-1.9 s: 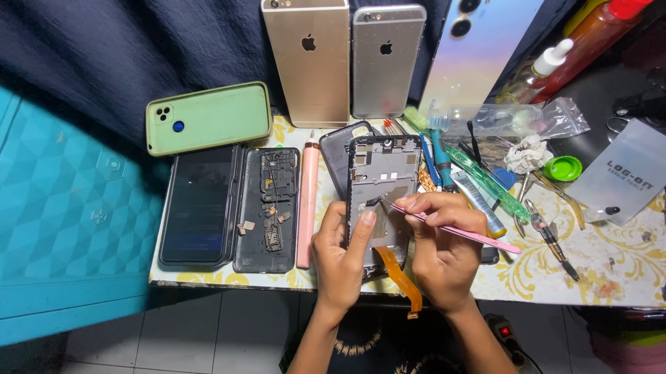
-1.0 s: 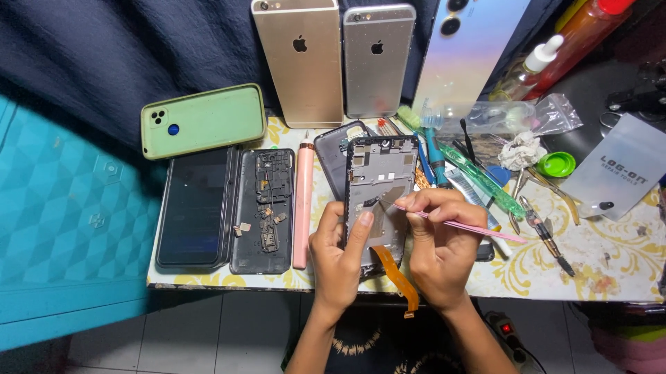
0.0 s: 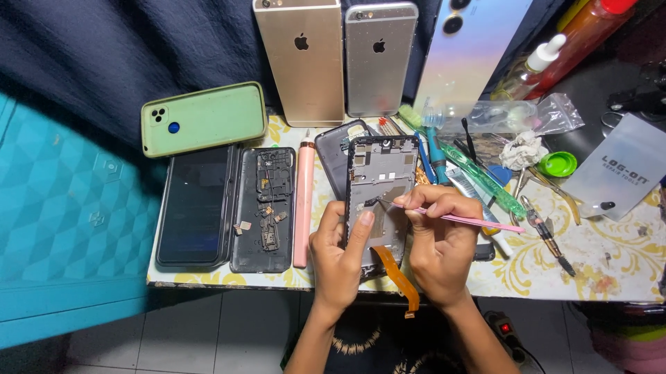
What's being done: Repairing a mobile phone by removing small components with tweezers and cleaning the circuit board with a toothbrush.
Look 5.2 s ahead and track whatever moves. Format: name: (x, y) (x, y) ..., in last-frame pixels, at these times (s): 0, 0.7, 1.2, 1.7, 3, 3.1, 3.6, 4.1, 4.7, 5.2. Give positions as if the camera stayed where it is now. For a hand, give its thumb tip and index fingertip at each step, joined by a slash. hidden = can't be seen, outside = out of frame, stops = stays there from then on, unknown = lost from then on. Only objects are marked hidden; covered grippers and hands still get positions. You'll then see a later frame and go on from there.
phone frame with orange flex cable: (381, 206) (376, 204) (378, 204) (331, 189) (353, 181) (358, 185) (361, 184) stops
pink tweezers: (455, 218) (444, 232) (444, 229) (459, 209) (530, 257) (464, 246) (435, 215) (437, 223) (456, 235) (406, 258)
left hand: (366, 215)/(360, 228) (364, 214)/(359, 225) (365, 214)/(361, 223) (324, 211)/(304, 179) (322, 225)/(362, 192) (327, 230)/(336, 185) (346, 237)/(333, 184) (348, 240)/(333, 188) (347, 243)/(330, 189) (357, 248)/(335, 190)
right hand: (414, 206)/(435, 211) (407, 212)/(424, 221) (409, 210)/(424, 221) (441, 214)/(434, 193) (495, 238)/(473, 222) (419, 222)/(418, 217) (394, 209)/(418, 209) (393, 211)/(419, 217) (409, 218)/(416, 212) (374, 207)/(372, 197)

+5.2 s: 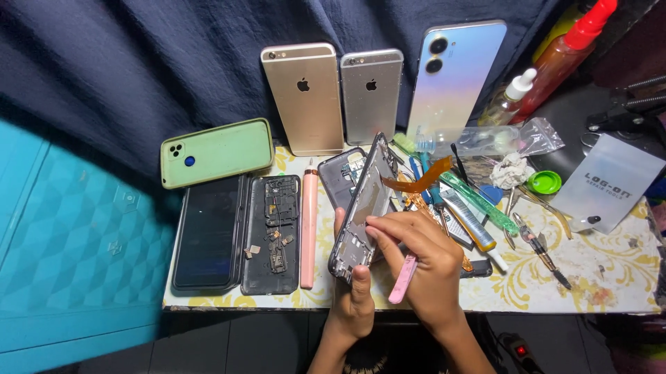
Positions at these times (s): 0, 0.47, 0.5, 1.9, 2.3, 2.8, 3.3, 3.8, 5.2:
phone frame with orange flex cable: (363, 210) (367, 211) (367, 211) (361, 218) (371, 239) (319, 240) (312, 241) (325, 240) (364, 253)
pink tweezers: (404, 276) (393, 282) (393, 282) (515, 192) (497, 197) (403, 211) (532, 185) hidden (512, 202)
orange toothbrush: (425, 210) (425, 210) (425, 210) (425, 210) (425, 210) (425, 210) (425, 210) (425, 210) (373, 309)
left hand: (359, 268)/(338, 214) (367, 278)/(340, 218) (366, 278)/(340, 218) (312, 248)/(322, 211) (317, 246)/(331, 213) (320, 240)/(317, 201) (348, 246)/(343, 214) (356, 253)/(340, 214) (317, 227)/(392, 226)
right hand: (372, 230)/(371, 221) (376, 229)/(380, 232) (376, 229)/(380, 232) (495, 189)/(494, 181) (470, 203)/(471, 175) (411, 215)/(406, 204) (530, 197)/(527, 181) (501, 209)/(500, 194) (452, 313)/(428, 285)

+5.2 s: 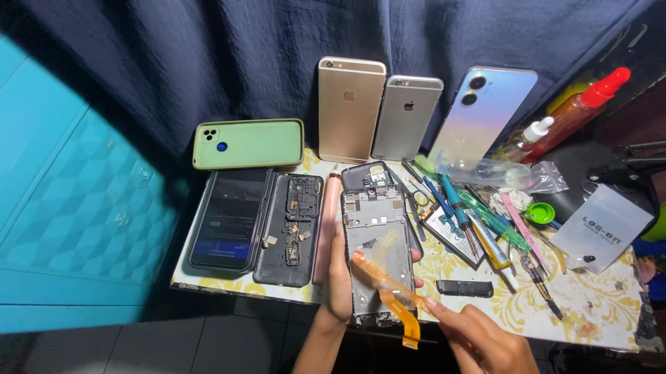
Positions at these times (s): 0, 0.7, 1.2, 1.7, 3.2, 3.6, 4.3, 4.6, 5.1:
orange toothbrush: (408, 294) (427, 280) (410, 295) (433, 269) (410, 274) (416, 265) (407, 273) (404, 263) (412, 253)
left hand: (339, 226)/(408, 235) (341, 225)/(408, 233) (344, 227)/(413, 240) (343, 228)/(411, 241) (351, 230)/(403, 240) (351, 231)/(417, 250) (348, 233)/(392, 236) (348, 232)/(374, 222) (353, 233)/(364, 224)
right hand: (453, 325)/(435, 295) (461, 311)/(444, 286) (450, 314)/(432, 294) (457, 303)/(453, 279) (441, 301)/(430, 277) (444, 305)/(435, 277) (437, 305)/(421, 279) (431, 297)/(419, 273) (439, 282)/(427, 261)

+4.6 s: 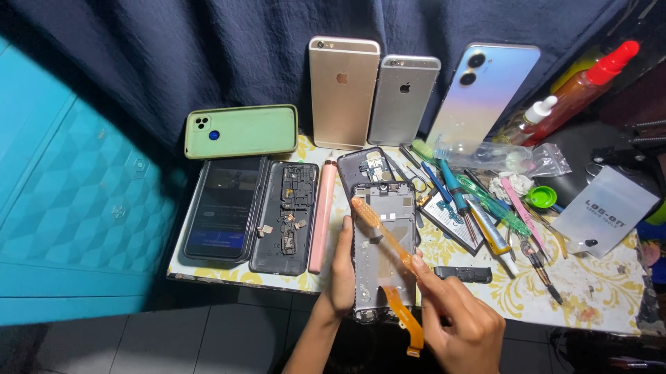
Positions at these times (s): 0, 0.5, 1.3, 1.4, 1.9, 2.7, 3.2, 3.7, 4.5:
phone frame with orange flex cable: (384, 249) (388, 251) (387, 251) (384, 251) (384, 253) (380, 250) (376, 247) (375, 248) (367, 245)
orange toothbrush: (402, 252) (409, 241) (439, 225) (438, 228) (418, 245) (432, 254) (408, 275) (434, 267) (509, 211)
left hand: (345, 221)/(372, 211) (350, 222)/(362, 213) (350, 220)/(413, 228) (348, 219)/(409, 221) (350, 223)/(392, 212) (344, 218)/(406, 223) (340, 212)/(409, 228) (335, 212)/(406, 224) (326, 213)/(391, 215)
right hand: (429, 286)/(417, 262) (438, 271)/(425, 250) (453, 262)/(453, 241) (446, 270)/(446, 249) (445, 284)/(431, 261) (453, 285)/(443, 262) (442, 299)/(428, 280) (464, 293)/(451, 275) (534, 231)/(526, 217)

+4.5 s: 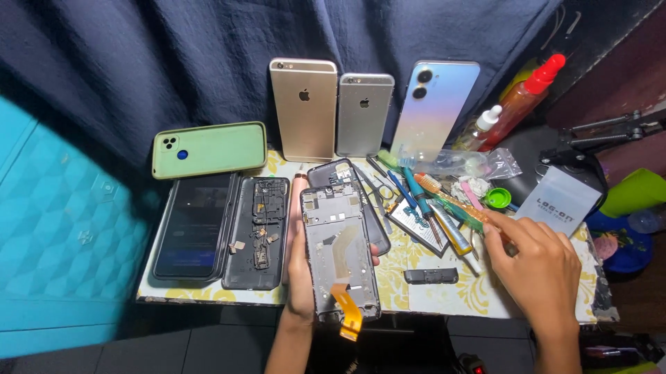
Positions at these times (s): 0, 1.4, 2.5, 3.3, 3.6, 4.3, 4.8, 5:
phone frame with orange flex cable: (339, 252) (340, 252) (335, 251) (332, 250) (345, 251) (471, 215) (423, 229) (412, 224)
dark grey phone back cover: (359, 205) (359, 205) (359, 205) (359, 205) (359, 205) (346, 214) (338, 232) (368, 235)
left hand: (297, 224)/(361, 222) (345, 246)/(357, 225) (336, 242)/(346, 221) (332, 239)/(346, 223) (346, 239)/(347, 230) (362, 265)/(361, 262) (343, 283)/(343, 278) (323, 255)/(328, 239)
right hand: (494, 230)/(486, 217) (412, 210)/(426, 212) (469, 203)/(490, 190) (414, 243)/(406, 216) (367, 269)/(374, 232) (496, 227)/(499, 207) (449, 239)/(447, 221) (436, 235)/(434, 216)

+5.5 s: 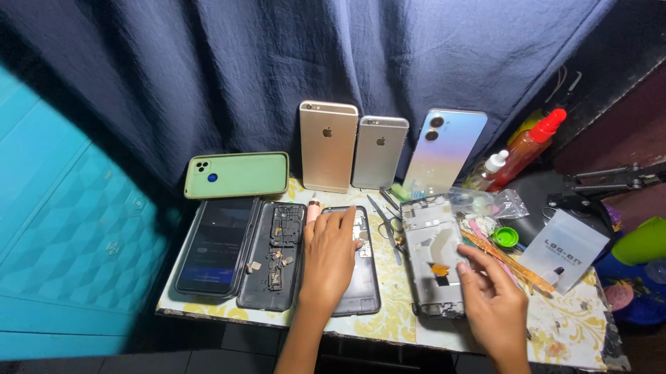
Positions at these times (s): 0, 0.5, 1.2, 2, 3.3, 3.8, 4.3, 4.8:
phone frame with orange flex cable: (435, 257) (502, 239) (525, 246) (418, 247) (450, 243) (452, 247) (453, 240) (452, 242)
orange toothbrush: (503, 259) (503, 259) (503, 259) (503, 259) (656, 277) (633, 268) outside (592, 295)
small circuit board: (360, 233) (382, 237) (365, 241) hidden (365, 246) stops
left hand: (358, 242)/(354, 210) (382, 246)/(376, 212) (355, 229)/(361, 221) (399, 248)/(382, 216) (449, 257)/(432, 235) (467, 273)/(444, 250) (460, 261)/(447, 249) (449, 268)/(444, 261)
right hand: (461, 270)/(462, 249) (526, 253)/(531, 237) (555, 262)/(563, 250) (470, 256)/(468, 239) (629, 303)/(635, 289) (609, 296)/(611, 280) (645, 308)/(649, 297) (571, 316)/(578, 300)

